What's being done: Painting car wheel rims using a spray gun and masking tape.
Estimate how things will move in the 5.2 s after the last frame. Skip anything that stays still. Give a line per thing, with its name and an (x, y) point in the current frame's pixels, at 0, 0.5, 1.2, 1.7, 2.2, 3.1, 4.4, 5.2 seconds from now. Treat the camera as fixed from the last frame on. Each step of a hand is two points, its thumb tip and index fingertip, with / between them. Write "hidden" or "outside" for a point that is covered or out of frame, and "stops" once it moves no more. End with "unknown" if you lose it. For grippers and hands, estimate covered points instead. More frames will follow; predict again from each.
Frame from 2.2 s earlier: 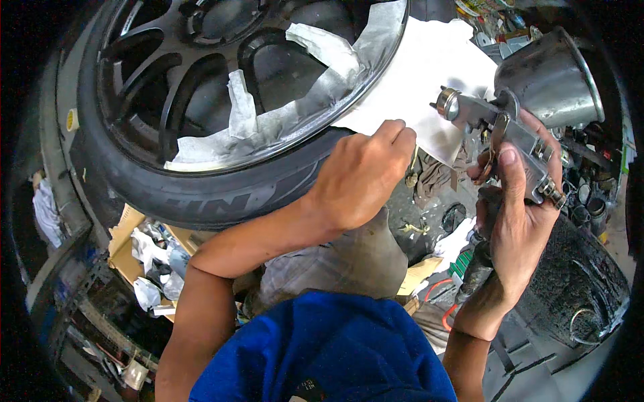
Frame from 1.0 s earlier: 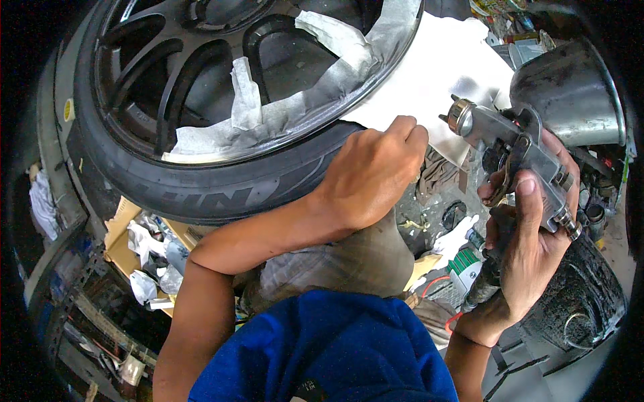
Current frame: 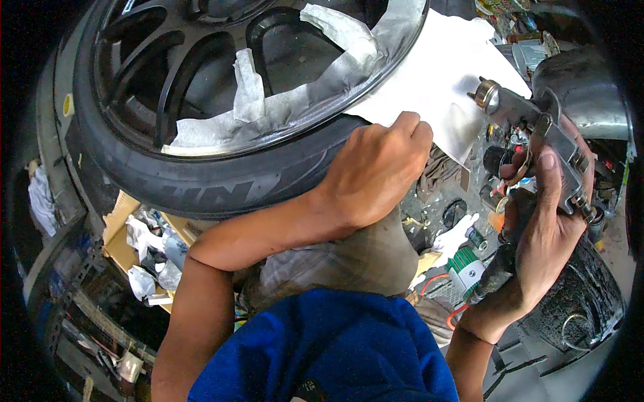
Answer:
metal spray gun with paint cup: (546, 121) (521, 154) (539, 171) (523, 179) (523, 171) (522, 170) (505, 163) (517, 140)
white paper sheet: (443, 82) (439, 84) (442, 92) (442, 92) (442, 92) (440, 92) (431, 98) (421, 109)
left hand: (402, 151)/(415, 131) (396, 157)/(410, 136) (413, 180)/(423, 160) (459, 278)/(461, 272) (459, 270)/(459, 268) (361, 140)/(373, 123) (359, 155)/(370, 140) (350, 165)/(360, 148)
right hand: (548, 146)/(547, 121) (527, 178)/(535, 146) (544, 194)/(548, 164) (523, 208)/(538, 174) (524, 197)/(533, 163) (523, 195)/(536, 166) (507, 188)/(519, 156) (521, 171)/(527, 142)

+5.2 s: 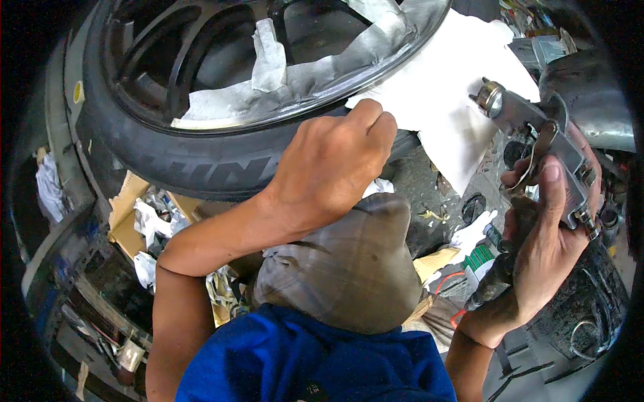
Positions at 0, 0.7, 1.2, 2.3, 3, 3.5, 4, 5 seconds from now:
metal spray gun with paint cup: (550, 123) (508, 163) (529, 155) (546, 149) (491, 179) (456, 186) (393, 201) (395, 199)
white paper sheet: (451, 88) (429, 100) (426, 107) (426, 110) (400, 126) (370, 139) (325, 148) (321, 153)
left hand: (376, 144)/(388, 125) (356, 166)/(346, 161) (352, 165)/(353, 151) (350, 164)/(358, 145) (311, 161)/(324, 146) (281, 153)/(297, 142) (244, 158)/(254, 143) (241, 159)/(250, 145)
right hand: (557, 153)/(559, 127) (512, 199)/(530, 158) (533, 190)/(545, 158) (548, 183)/(555, 153) (493, 213)/(513, 178) (449, 222)/(473, 185) (388, 232)/(421, 197) (381, 232)/(419, 196)

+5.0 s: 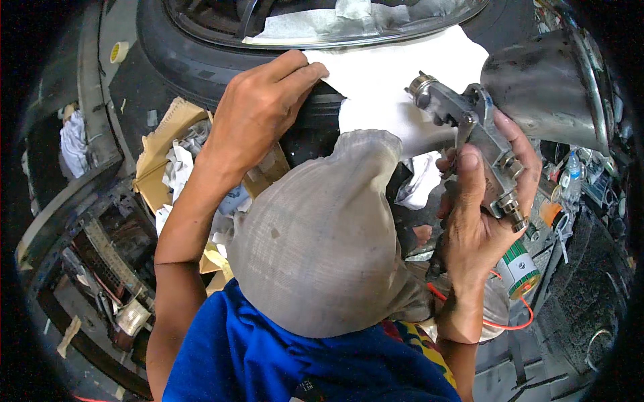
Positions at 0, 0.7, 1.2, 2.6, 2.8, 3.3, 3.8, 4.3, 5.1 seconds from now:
metal spray gun with paint cup: (475, 117) (496, 109) (493, 109) (512, 94) (530, 96) (565, 101) (526, 92) (561, 80) (544, 157)
white paper sheet: (395, 85) (403, 88) (399, 84) (409, 83) (412, 84) (414, 84) (416, 85) (419, 85) (415, 67)
right hand: (464, 148)/(494, 119) (491, 142)/(516, 113) (497, 139)/(522, 110) (516, 115)/(535, 96) (532, 119)/(544, 100) (568, 126)/(555, 125) (532, 119)/(549, 94) (571, 107)/(575, 90) (544, 180)/(560, 158)

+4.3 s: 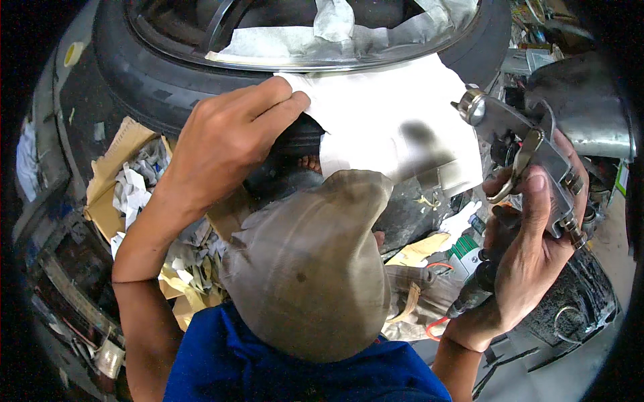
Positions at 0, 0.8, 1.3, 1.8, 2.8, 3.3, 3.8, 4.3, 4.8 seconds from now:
metal spray gun with paint cup: (537, 131) (508, 194) (499, 170) (504, 161) (494, 167) (498, 163) (496, 159) (494, 159) (491, 158)
white paper sheet: (390, 116) (394, 102) (394, 102) (394, 102) (380, 113) (383, 119) (385, 116) (395, 119) (393, 116)
left hand: (275, 122)/(305, 98) (398, 238)/(410, 221) (433, 265)/(431, 261) (434, 267)/(430, 260) (287, 139)/(317, 115) (292, 147)/(324, 118) (305, 145)/(334, 121) (308, 146)/(337, 119) (311, 144)/(339, 120)
right hand: (543, 162)/(548, 137) (507, 220)/(521, 191) (497, 200)/(506, 172) (503, 188)/(513, 165) (493, 191)/(513, 169) (502, 185)/(511, 163) (503, 185)/(512, 159) (493, 190)/(506, 162) (488, 191)/(504, 161)

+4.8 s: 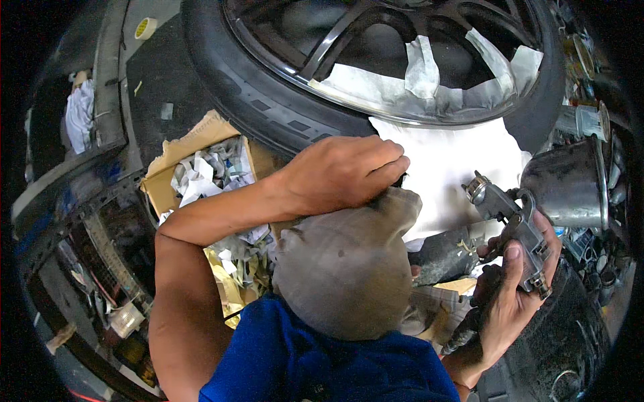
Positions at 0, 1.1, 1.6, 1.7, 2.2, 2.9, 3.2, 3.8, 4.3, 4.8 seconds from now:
white paper sheet: (449, 169) (448, 165) (444, 156) (444, 156) (444, 156) (444, 156) (444, 156) (444, 156) (445, 169) (440, 165)
left hand: (380, 179)/(406, 164) (371, 183)/(403, 161) (372, 179)/(402, 161) (379, 178)/(407, 161) (451, 301)/(447, 299) (441, 297)/(445, 295) (390, 221)/(400, 214) (355, 163)/(383, 150) (362, 163)/(395, 156) (362, 160)/(392, 153)

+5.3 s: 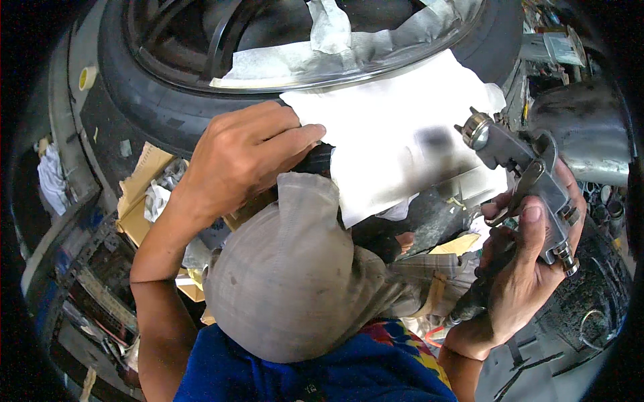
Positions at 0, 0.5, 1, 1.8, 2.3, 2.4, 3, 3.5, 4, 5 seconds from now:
metal spray gun with paint cup: (538, 161) (522, 167) (544, 151) (569, 133) (547, 139) (538, 146) (567, 123) (591, 162) (579, 284) (484, 179)
white paper sheet: (394, 129) (398, 124) (407, 123) (444, 119) (442, 110) (437, 106) (455, 102) (487, 101) (545, 179) (527, 111)
left hand: (296, 145)/(326, 127) (298, 150)/(331, 129) (296, 153)/(327, 127) (330, 146)/(359, 123) (345, 145)/(373, 122) (343, 144)/(370, 122) (360, 135)/(390, 118) (384, 131)/(411, 119) (491, 155)/(504, 153) (468, 147)/(471, 135)
right hand: (541, 190)/(549, 163) (522, 198)/(536, 166) (549, 176)/(553, 153) (574, 158)/(576, 136) (550, 165)/(559, 141) (544, 174)/(554, 144) (575, 148)/(576, 126) (601, 192)/(597, 162) (567, 294)/(581, 277) (472, 190)/(477, 178)

